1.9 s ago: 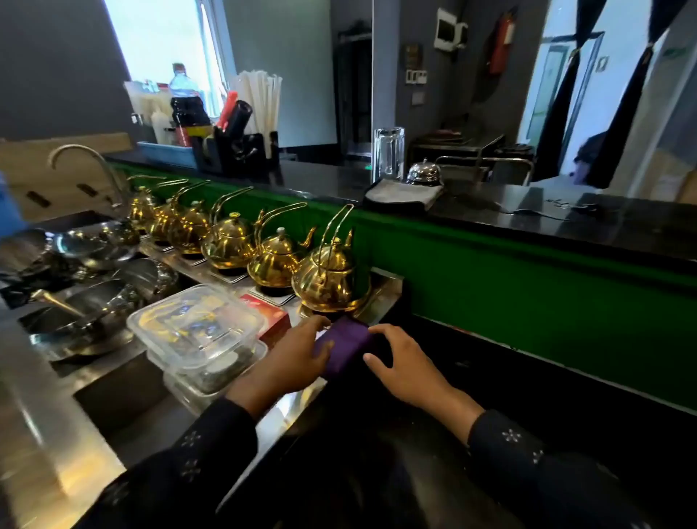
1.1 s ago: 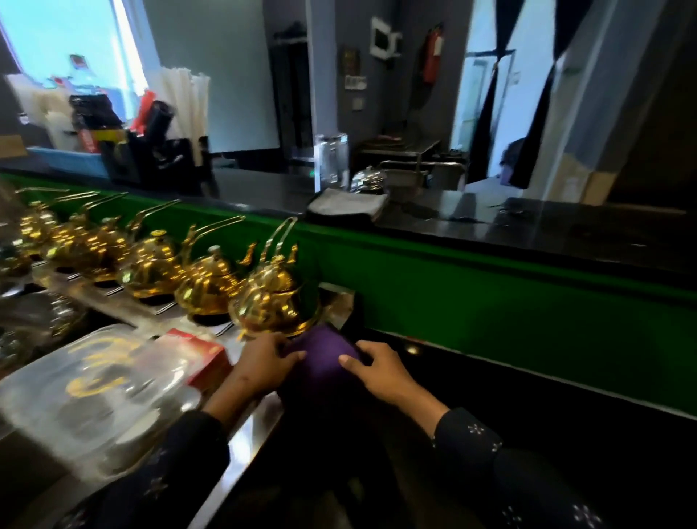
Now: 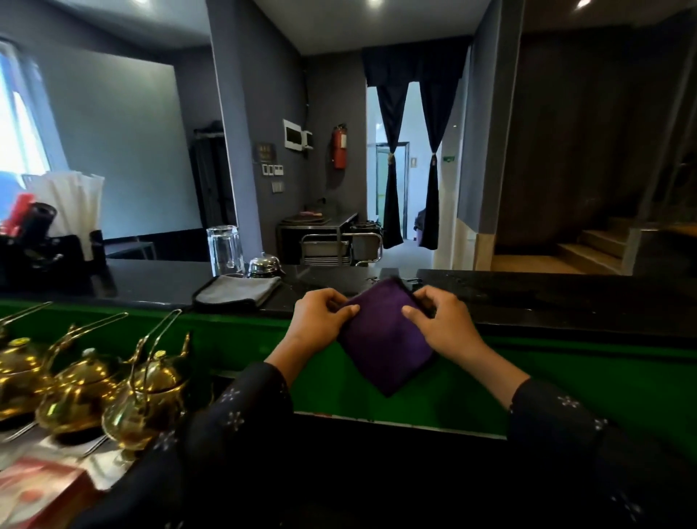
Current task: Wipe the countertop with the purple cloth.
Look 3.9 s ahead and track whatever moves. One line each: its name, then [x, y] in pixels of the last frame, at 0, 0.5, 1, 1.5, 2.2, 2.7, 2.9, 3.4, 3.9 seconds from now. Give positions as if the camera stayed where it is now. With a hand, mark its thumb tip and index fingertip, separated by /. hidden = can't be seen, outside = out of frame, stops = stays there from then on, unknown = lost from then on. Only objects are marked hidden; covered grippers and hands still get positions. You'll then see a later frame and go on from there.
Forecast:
purple cloth: [387, 334] [342, 304] [334, 305] [318, 300] [328, 288] [328, 289] [328, 289] [312, 270] [297, 275]
silver service bell: [265, 267] [265, 267] [265, 267] [265, 267] [268, 265] [271, 267] [273, 265] [272, 250] [271, 239]
left hand: [356, 306]/[350, 305] [317, 285]/[313, 284] [274, 289]/[267, 280] [265, 286]/[256, 284] [275, 263]/[264, 243] [281, 269]/[259, 250] [284, 267]/[265, 255] [283, 250]/[267, 245] [283, 238]/[265, 231]
right hand: [402, 308]/[405, 306] [353, 282]/[357, 271] [311, 294]/[324, 283] [288, 292]/[295, 281] [309, 281]/[310, 271] [307, 282]/[311, 272] [312, 277]/[313, 278] [317, 255]/[312, 266] [276, 268]/[275, 266]

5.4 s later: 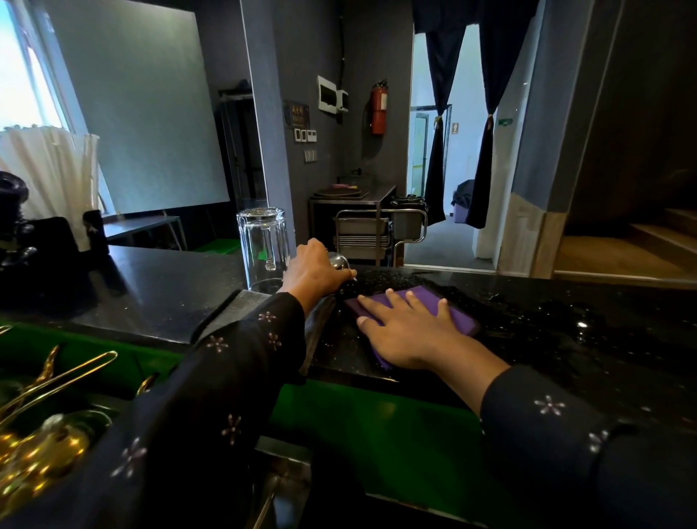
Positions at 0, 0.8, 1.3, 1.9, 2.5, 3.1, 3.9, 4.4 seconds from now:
purple cloth: [411, 321] [483, 334] [508, 342] [505, 311] [441, 298] [472, 293] [572, 373] [627, 392]
left hand: [356, 273]/[324, 257] [396, 323]/[386, 302] [394, 326]/[381, 301] [392, 324]/[382, 299] [394, 314]/[378, 293] [394, 313]/[378, 292] [392, 313]/[378, 294] [418, 307]/[398, 287]
right hand: [358, 315]/[359, 290] [439, 320]/[433, 298] [458, 326]/[454, 302] [458, 300]/[462, 283] [407, 291]/[410, 276] [437, 285]/[444, 271] [503, 356]/[495, 320] [544, 379]/[534, 332]

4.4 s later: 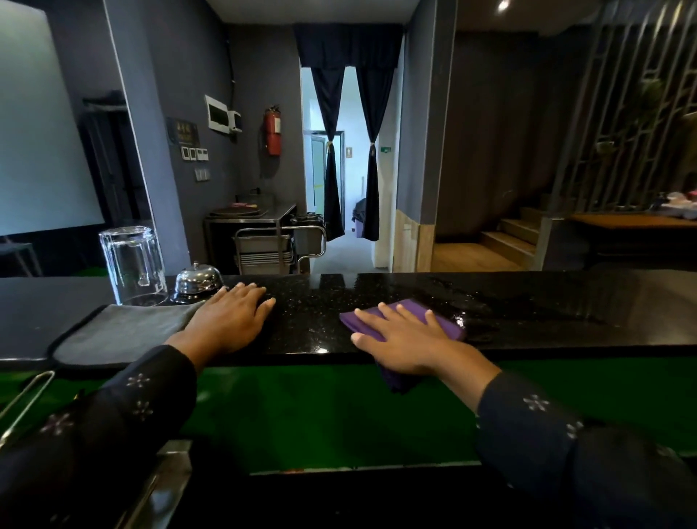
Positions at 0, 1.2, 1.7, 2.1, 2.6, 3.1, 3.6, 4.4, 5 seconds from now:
purple cloth: [403, 336] [431, 276] [383, 288] [469, 285] [370, 284] [427, 296] [549, 313] [564, 319] outside
left hand: [272, 300]/[261, 288] [344, 304]/[329, 296] [336, 305]/[324, 295] [338, 306]/[323, 293] [335, 306]/[324, 294] [335, 306]/[322, 293] [334, 308]/[322, 296] [358, 307]/[344, 293] [552, 311]/[515, 293]
right hand: [352, 336]/[355, 308] [437, 246]/[425, 265] [361, 284]/[357, 279] [437, 284]/[438, 275] [340, 285]/[338, 276] [389, 296]/[385, 284] [510, 306]/[506, 296] [528, 309]/[508, 298] [675, 314]/[644, 302]

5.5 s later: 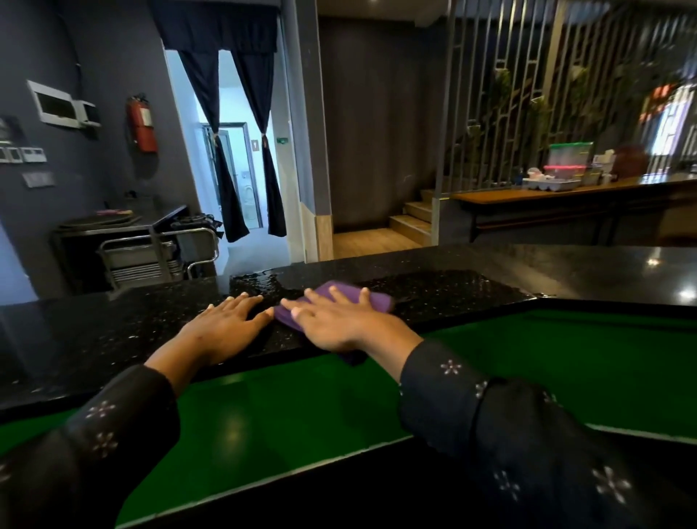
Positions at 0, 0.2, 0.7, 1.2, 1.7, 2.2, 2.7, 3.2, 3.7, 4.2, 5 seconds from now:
purple cloth: [335, 312] [352, 300] [243, 295] [363, 275] [284, 337] [173, 440] [152, 466] [152, 409] [176, 323] [167, 328] [223, 309]
left hand: [271, 310]/[260, 293] [243, 300]/[233, 286] [188, 313]/[176, 299] [187, 311]/[178, 298] [254, 322]/[254, 334] [178, 388]/[168, 402] [120, 405]/[160, 391] [98, 404]/[110, 412] [120, 300]/[92, 317] outside outside
right hand: [299, 308]/[288, 296] [316, 298]/[326, 277] [205, 299]/[219, 280] [324, 277]/[347, 265] [272, 280]/[270, 316] [212, 341]/[183, 363] [127, 407]/[123, 403] [159, 353]/[137, 368] [189, 282]/[210, 285] [113, 331]/[152, 306] [177, 310]/[211, 292]

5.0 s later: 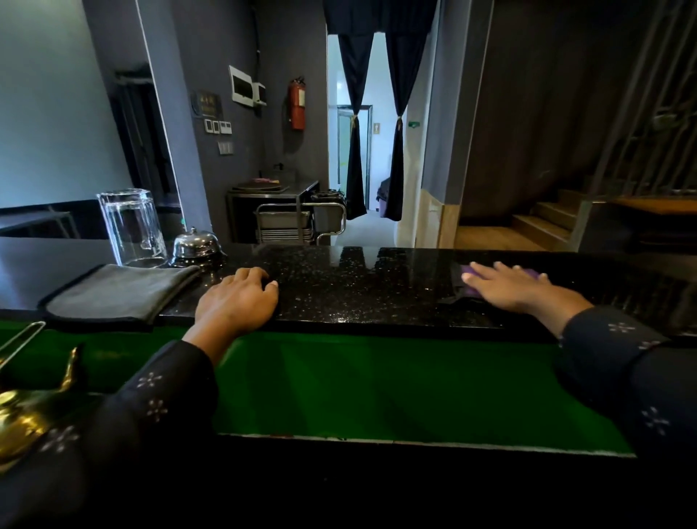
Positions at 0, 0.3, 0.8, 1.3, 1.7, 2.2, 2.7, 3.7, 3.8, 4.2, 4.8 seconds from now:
purple cloth: [495, 281] [423, 283] [452, 292] [508, 302] [601, 301] outside outside [615, 264] [618, 265] outside outside
left hand: [275, 277]/[265, 271] [275, 275]/[264, 270] [276, 278]/[266, 270] [279, 276]/[262, 278] [474, 291]/[440, 280] [637, 293]/[598, 287] [660, 291]/[627, 275] [653, 293]/[616, 271] stops
right hand: [461, 274]/[472, 264] [389, 274]/[407, 260] [418, 282]/[426, 268] [477, 291]/[481, 274] [568, 290]/[567, 275] [669, 297]/[659, 281] [695, 293]/[675, 278] [598, 260]/[585, 251] [602, 261]/[586, 252] outside/[695, 253] outside

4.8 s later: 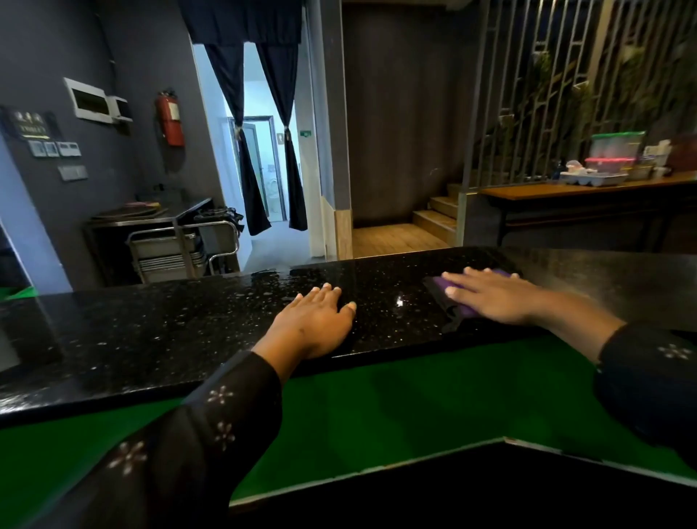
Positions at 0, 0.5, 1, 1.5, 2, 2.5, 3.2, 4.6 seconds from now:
purple cloth: [470, 294] [365, 313] [279, 299] [280, 274] [209, 322] [111, 371] [26, 370] [36, 320]
left hand: [353, 302]/[339, 283] [295, 284]/[291, 277] [83, 328]/[69, 323] [87, 326]/[78, 311] [78, 328]/[70, 315] [31, 318]/[42, 309] outside outside
right hand: [447, 287]/[443, 272] [334, 309]/[341, 287] [251, 294]/[266, 278] [253, 270]/[273, 261] [177, 320]/[191, 299] [51, 367]/[93, 334] outside/[0, 344] outside/[29, 301]

